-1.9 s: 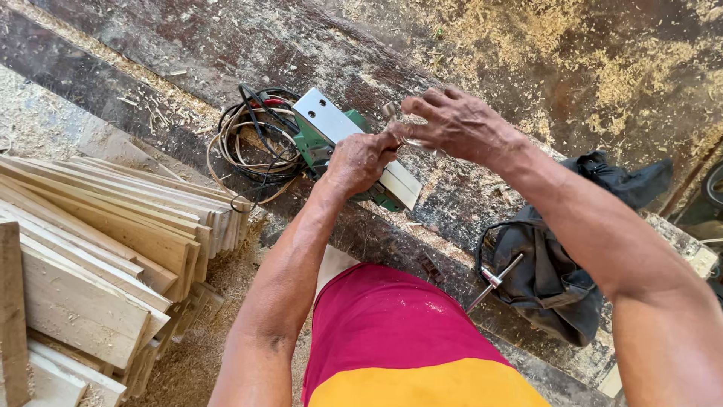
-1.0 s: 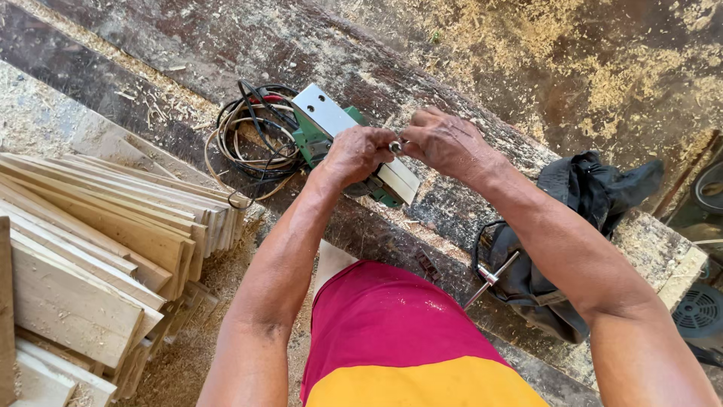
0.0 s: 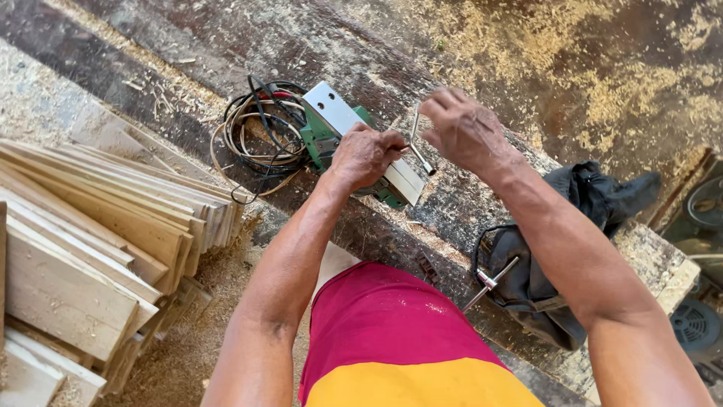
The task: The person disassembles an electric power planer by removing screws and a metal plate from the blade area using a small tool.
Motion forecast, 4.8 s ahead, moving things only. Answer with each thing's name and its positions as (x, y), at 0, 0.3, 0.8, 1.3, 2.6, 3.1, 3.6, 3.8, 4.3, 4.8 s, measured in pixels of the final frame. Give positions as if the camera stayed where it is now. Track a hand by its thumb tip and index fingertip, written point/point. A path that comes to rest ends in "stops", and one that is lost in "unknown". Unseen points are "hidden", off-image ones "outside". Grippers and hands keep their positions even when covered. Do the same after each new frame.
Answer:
Y-shaped metal socket wrench: (412, 144) (406, 137) (410, 139) (406, 141) (410, 143) (411, 143) (410, 144) (408, 146) (400, 142) (396, 140)
right hand: (410, 130)/(417, 115) (416, 129)/(427, 108) (411, 122)/(421, 70) (429, 129)/(405, 107) (421, 118)/(441, 85) (419, 142)/(398, 118) (416, 138)/(411, 96) (421, 118)/(441, 90) (407, 143)/(422, 137) (427, 124)/(393, 116)

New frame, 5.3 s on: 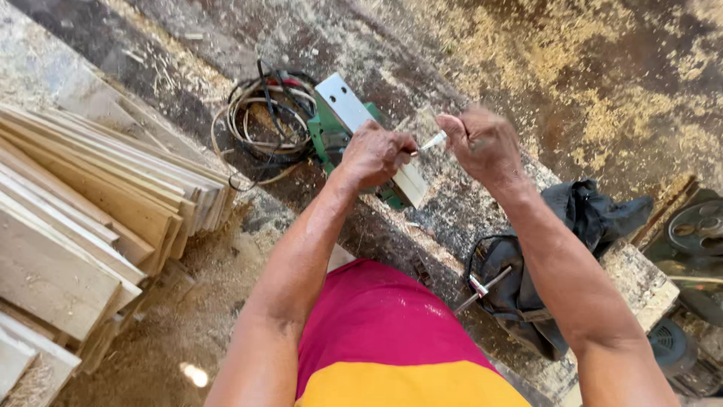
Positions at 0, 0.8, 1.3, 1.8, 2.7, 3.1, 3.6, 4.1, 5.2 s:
Y-shaped metal socket wrench: (434, 141) (467, 172) (441, 230) stops
left hand: (409, 157)/(412, 159) (381, 190)/(377, 169) (373, 206)/(376, 180) (372, 203)/(378, 182) (379, 204)/(385, 180) (380, 206)/(386, 182) (380, 212)/(389, 182) (381, 212)/(390, 190) (386, 221)/(390, 195)
right hand: (436, 128)/(452, 144) (467, 180)/(467, 179) (431, 171)/(429, 169) (400, 152)/(401, 157) (403, 158)/(407, 162) (395, 166)/(401, 168) (404, 170)/(407, 171) (391, 360)/(388, 355) (413, 197)/(429, 162)

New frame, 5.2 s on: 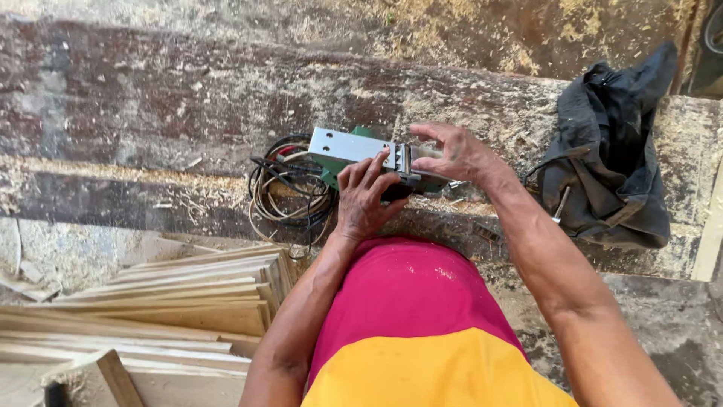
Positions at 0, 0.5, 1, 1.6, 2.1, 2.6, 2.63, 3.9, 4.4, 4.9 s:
right hand: (415, 168)/(411, 128) (409, 173)/(405, 142) (412, 172)/(399, 143) (408, 161)/(403, 144) (400, 150)/(405, 153) (402, 148)/(404, 152) (402, 148)/(404, 152) (409, 173)/(401, 137) (406, 171)/(394, 145) (410, 170)/(400, 146)

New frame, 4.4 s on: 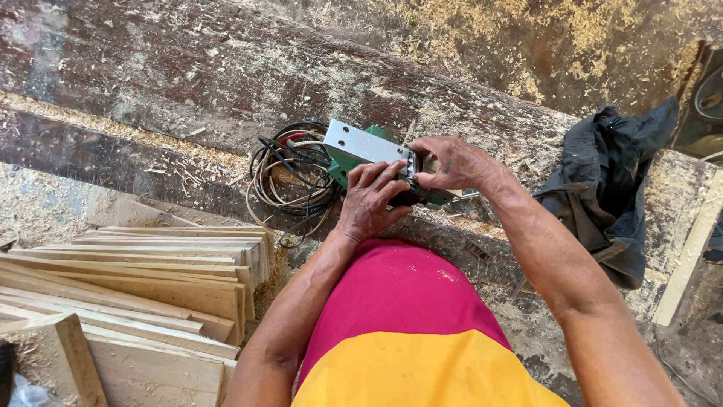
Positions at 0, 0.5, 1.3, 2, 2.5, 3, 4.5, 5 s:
left hand: (408, 214)/(405, 188) (409, 214)/(406, 188) (411, 214)/(407, 189) (409, 214)/(412, 190) (415, 213)/(419, 188) (413, 216)/(420, 191) (32, 46)/(50, 50) (38, 61)/(48, 66)
right hand: (419, 177)/(411, 149) (422, 177)/(416, 150) (423, 174)/(419, 151) (414, 157)/(419, 158) (420, 171)/(424, 168) (458, 328)/(456, 329) unknown

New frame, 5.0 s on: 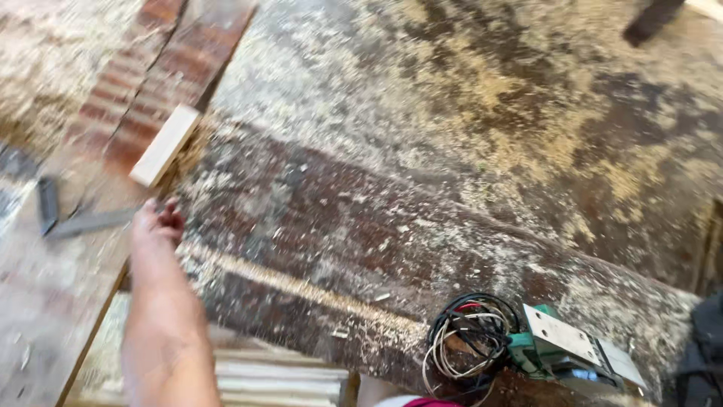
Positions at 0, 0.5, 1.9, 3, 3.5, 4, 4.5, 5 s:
steel try square with dark handle: (81, 223) (336, 238) (594, 340) (649, 358) stops
small metal blade plate with holes: hidden hidden hidden (630, 395) (604, 377) (596, 347) (574, 314) (556, 301)
left hand: (146, 193)/(155, 197) (338, 295)/(340, 295) outside/(521, 394) (613, 386)/(605, 379) (582, 386)/(572, 367) (532, 366)/(545, 349) (533, 365)/(539, 345) (544, 368)/(547, 342)

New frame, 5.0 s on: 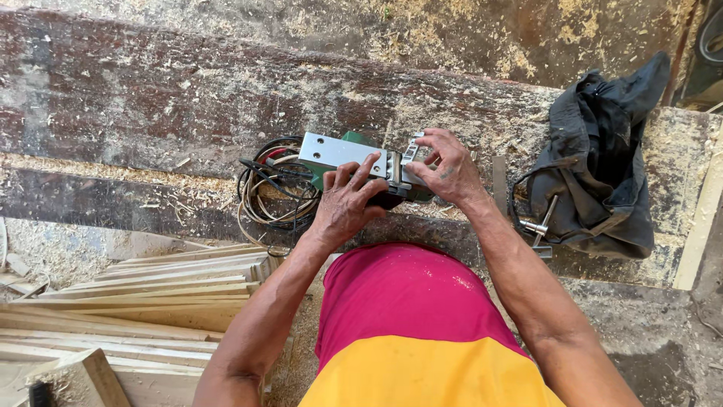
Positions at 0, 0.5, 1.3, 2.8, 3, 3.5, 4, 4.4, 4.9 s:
small metal blade plate with holes: (411, 150) (404, 156) (399, 170) (398, 171) (399, 171) (400, 174) hidden hidden hidden
left hand: (384, 215)/(382, 187) (385, 157)/(394, 159) (376, 145)/(374, 144) (368, 223)/(393, 174) (368, 223)/(393, 174) (369, 223)/(396, 174) (368, 221)/(396, 173) (368, 221)/(397, 173) (376, 217)/(387, 174)
right hand: (410, 169)/(418, 144) (404, 169)/(410, 145) (405, 186)/(400, 150) (402, 185)/(392, 143) (403, 184)/(394, 143) (401, 165)/(395, 149) (394, 158)/(403, 161) (394, 160)/(405, 163) (394, 166)/(397, 168)

